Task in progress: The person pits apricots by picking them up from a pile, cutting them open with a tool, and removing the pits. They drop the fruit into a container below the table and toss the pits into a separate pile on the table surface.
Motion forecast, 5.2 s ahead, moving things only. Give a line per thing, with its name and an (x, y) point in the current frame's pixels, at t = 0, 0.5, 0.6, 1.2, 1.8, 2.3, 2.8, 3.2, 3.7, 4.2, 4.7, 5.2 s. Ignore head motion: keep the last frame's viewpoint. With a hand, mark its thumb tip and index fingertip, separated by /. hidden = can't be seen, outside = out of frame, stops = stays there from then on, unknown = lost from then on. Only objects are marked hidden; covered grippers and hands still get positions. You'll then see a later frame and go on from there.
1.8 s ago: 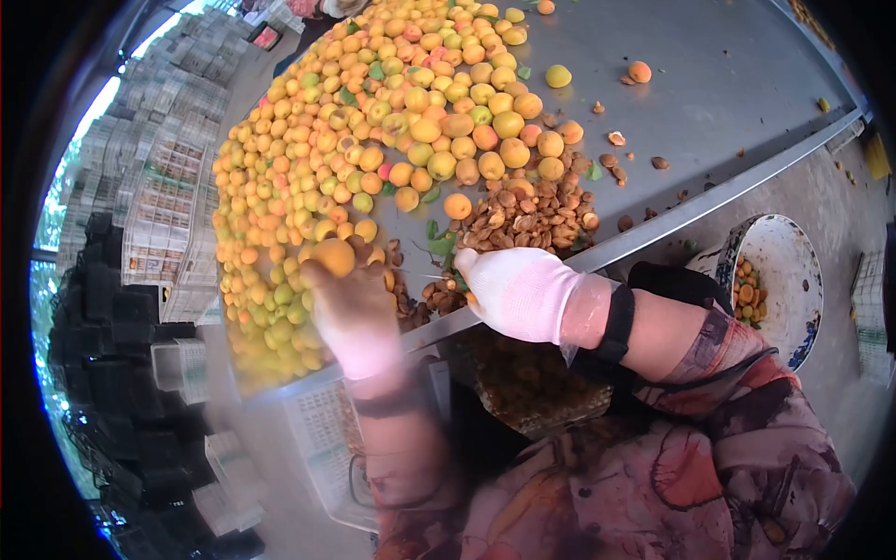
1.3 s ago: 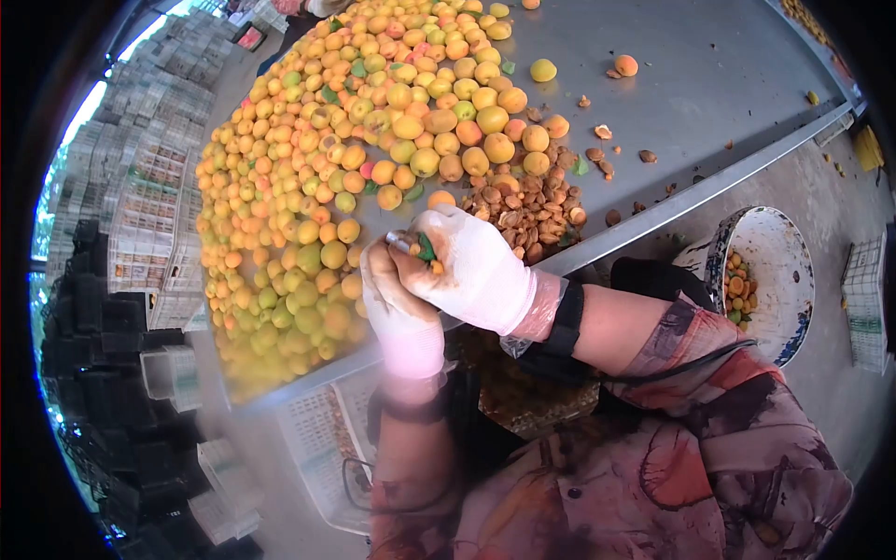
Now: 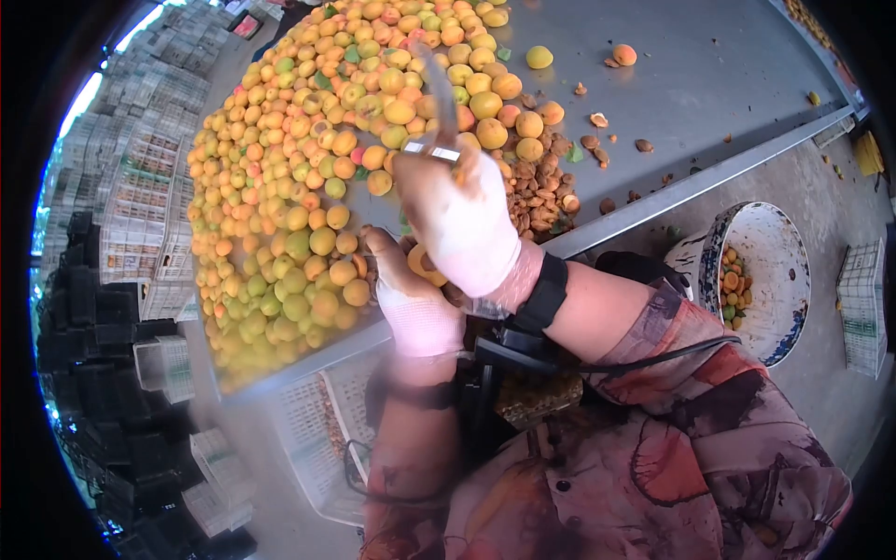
curved knife with green handle: (434, 151) (468, 119) (461, 116) (400, 201) (459, 131) (516, 76) (560, 42) (634, 22) (662, 18) (668, 18) (647, 21) (621, 16)
orange apricot: (426, 265) (428, 250) (414, 238) (381, 229) hidden hidden hidden hidden hidden hidden hidden hidden
pile of brown apricot pits: (539, 196) (539, 196) (539, 196) (539, 196) (539, 196) (539, 196) (539, 196) (521, 205) (628, 167) (627, 153) stops
left hand: (349, 233)/(419, 228) (407, 218)/(412, 225) (375, 207)/(417, 212) (327, 213)/(385, 199) (474, 256)/(457, 237) (437, 258)/(421, 234) (448, 307)/(448, 266) (440, 279)/(433, 205) (613, 191)/(609, 146) (556, 119)/(562, 109) (486, 141)/(470, 136) (507, 142)/(496, 120)
right hand: (397, 199)/(395, 183) (443, 123)/(442, 151) (439, 127)/(439, 157) (389, 227)/(414, 203) (457, 162)/(468, 155) (506, 97)/(514, 110) (548, 61)/(537, 72) (618, 36)/(596, 40) (647, 28)/(626, 34) (651, 26)/(637, 34) (633, 30)/(616, 39) (607, 26)/(595, 35)

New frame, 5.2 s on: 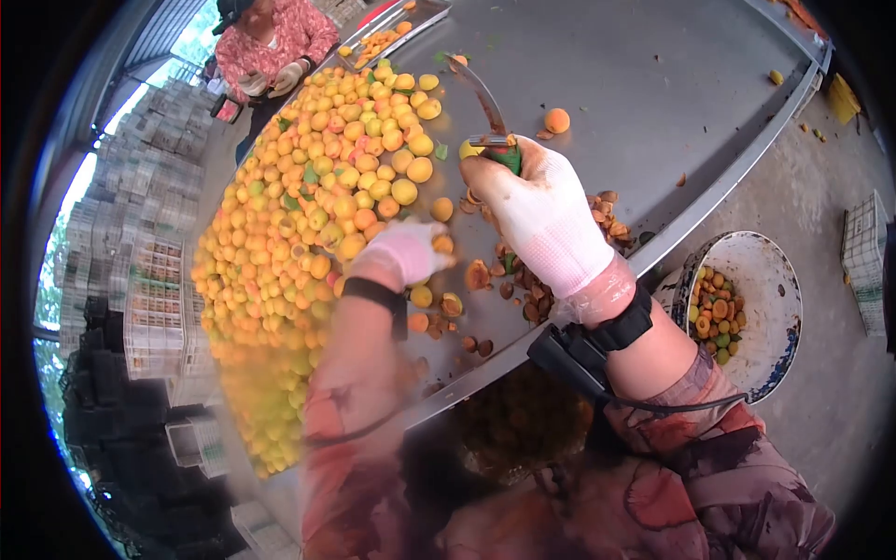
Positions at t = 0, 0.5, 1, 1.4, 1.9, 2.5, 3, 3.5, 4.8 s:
curved knife with green handle: (493, 141) (493, 144) (389, 291) (378, 366) (365, 383) (383, 369) (376, 372) (389, 371) (395, 370)
orange apricot: hidden hidden (363, 342) (362, 375) (330, 419) (355, 385) (359, 386) (353, 381) (361, 374)
left hand: (449, 259)/(440, 233) (481, 213)/(478, 201) (373, 356)/(366, 324) (369, 395)/(357, 357) (317, 434)/(314, 398) (351, 401)/(355, 361) (360, 403)/(355, 361) (339, 396)/(346, 354) (347, 383)/(352, 352)
right hand: (475, 169)/(470, 176) (474, 170)/(467, 176) (391, 322)/(395, 308) (386, 391)/(396, 368) (373, 406)/(381, 386) (396, 390)/(394, 363) (398, 408)/(421, 415) (398, 397)/(407, 372) (406, 389)/(412, 366)

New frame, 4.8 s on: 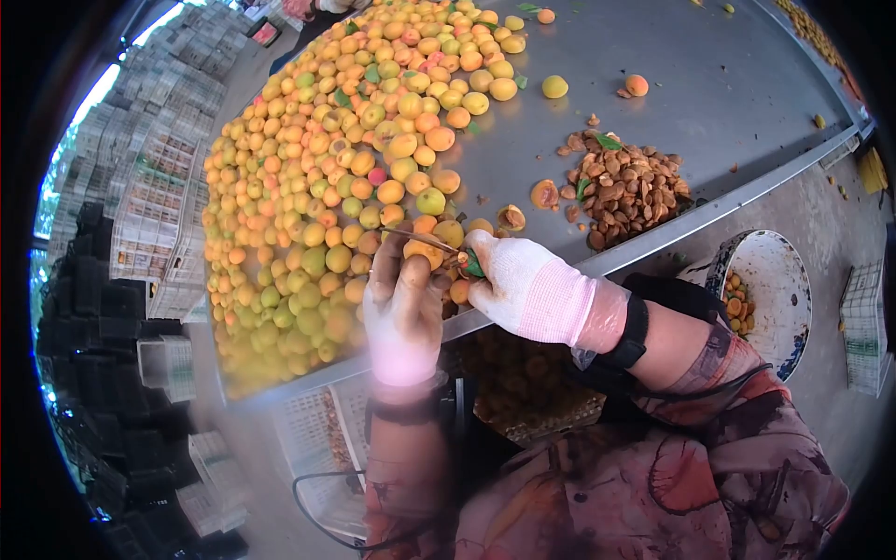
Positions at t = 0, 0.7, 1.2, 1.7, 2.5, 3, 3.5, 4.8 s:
curved knife with green handle: (462, 258) (451, 263) (445, 272) (440, 238) (441, 246) (446, 334) (451, 312) (445, 301)
orange apricot: (423, 253) (411, 248) (367, 256) hidden hidden hidden (381, 345) (420, 308)
left hand: (408, 256)/(413, 229) (400, 253)/(402, 228) (347, 259)/(376, 243) (421, 254)/(423, 232) (445, 280)/(427, 255) (418, 304)/(444, 320) (356, 317)/(392, 334) (422, 318)/(428, 291)
right hand: (471, 283)/(482, 258) (459, 286)/(473, 265) (464, 286)/(475, 268) (422, 258)/(449, 248) (426, 264)/(446, 255) (435, 350)/(455, 324) (436, 329)/(436, 324) (443, 322)/(440, 302)

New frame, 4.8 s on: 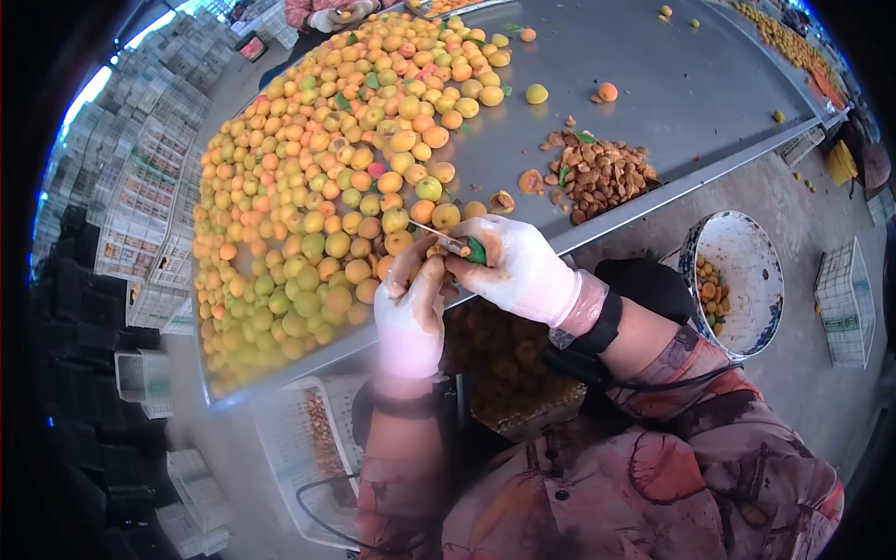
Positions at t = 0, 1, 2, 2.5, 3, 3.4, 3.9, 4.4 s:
curved knife with green handle: (459, 246) (519, 163) (448, 223) (435, 240) (446, 213) (446, 222) (456, 229) (452, 221)
orange apricot: (435, 255) (498, 329) hidden hidden hidden hidden hidden hidden
orange apricot: hidden hidden hidden (403, 239) (404, 237) (425, 231) (440, 231) (412, 226)
left hand: (438, 262)/(441, 243) (493, 334)/(497, 310) (436, 274)/(411, 252) (421, 259)/(399, 242) (378, 236)/(400, 212) (421, 235)/(420, 211) (446, 234)/(433, 212) (402, 234)/(412, 203)
right hand: (458, 264)/(454, 249) (501, 196)/(512, 171) (455, 244)/(460, 225) (441, 260)/(449, 249) (442, 234)/(447, 223) (452, 244)/(460, 231) (460, 252)/(471, 240) (466, 257)/(475, 273)

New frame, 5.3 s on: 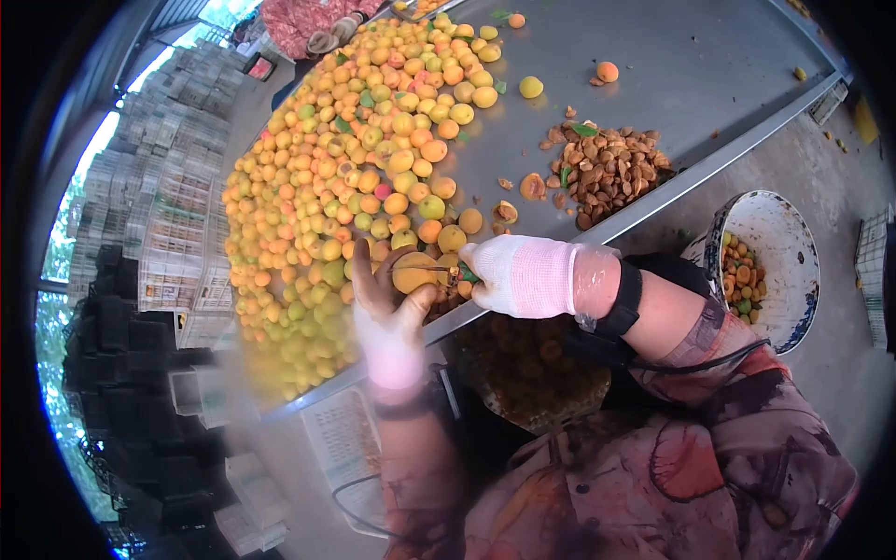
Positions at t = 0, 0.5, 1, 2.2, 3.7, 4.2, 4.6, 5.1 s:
curved knife with green handle: (459, 270) (448, 337) (485, 436) (403, 537) (394, 473) (543, 212) (593, 111) (512, 163)
orange apricot: (416, 273) (391, 332) (415, 465) (396, 530) (428, 471) (448, 376) (525, 243) hidden
left hand: (433, 288)/(365, 243) (387, 348)/(384, 309) (461, 470)/(416, 455) (353, 498)/(399, 498) (453, 490)/(426, 444) (463, 388)/(424, 344) (513, 223)/(513, 216) (408, 254)/(379, 247)
right hand: (476, 287)/(483, 274) (465, 380)/(466, 329) (513, 472)/(523, 414) (390, 553)/(375, 527) (371, 483)/(365, 479) (472, 269)/(461, 273) (560, 121)/(551, 128) (493, 186)/(484, 183)

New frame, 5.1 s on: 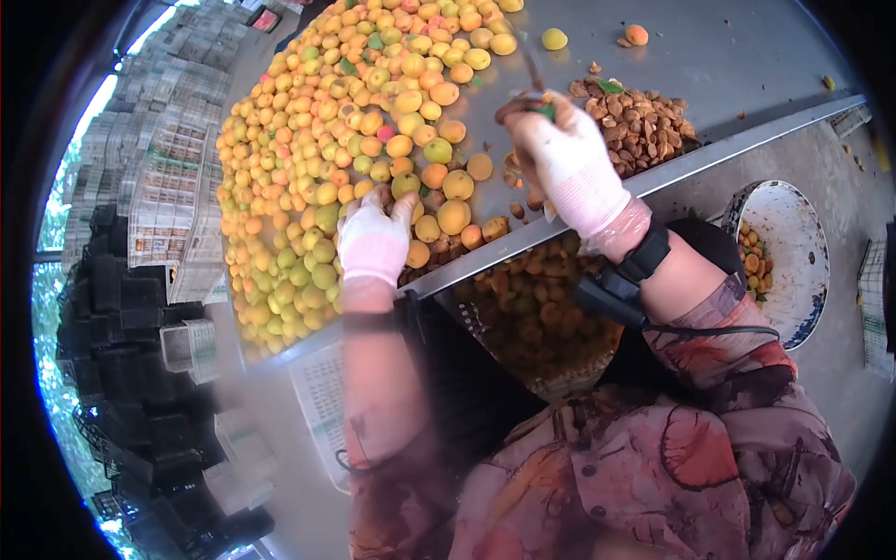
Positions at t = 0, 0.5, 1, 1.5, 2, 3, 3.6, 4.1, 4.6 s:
curved knife with green handle: (539, 101) (458, 220) (477, 234) (472, 228) (467, 243) (482, 239) (473, 242) (473, 242) (477, 265)
yellow-orange apricot: hidden (407, 233) (433, 253) (447, 246) (432, 245) (438, 229) (432, 224) (437, 228) (340, 229)
left hand: (411, 197)/(378, 190) (421, 247)/(396, 205) (421, 259)/(429, 218) (448, 255)/(442, 216) (407, 252)/(439, 211) (428, 236)/(424, 200) (434, 231)/(431, 209) (411, 227)/(429, 199) (318, 239)/(353, 207)
right hand: (516, 122)/(506, 120) (458, 247)/(447, 225) (482, 261)/(483, 239) (475, 259)/(484, 240) (494, 289)/(508, 294) (495, 265)/(502, 244) (484, 267)/(495, 245) (482, 268)/(493, 243) (498, 278)/(501, 257)

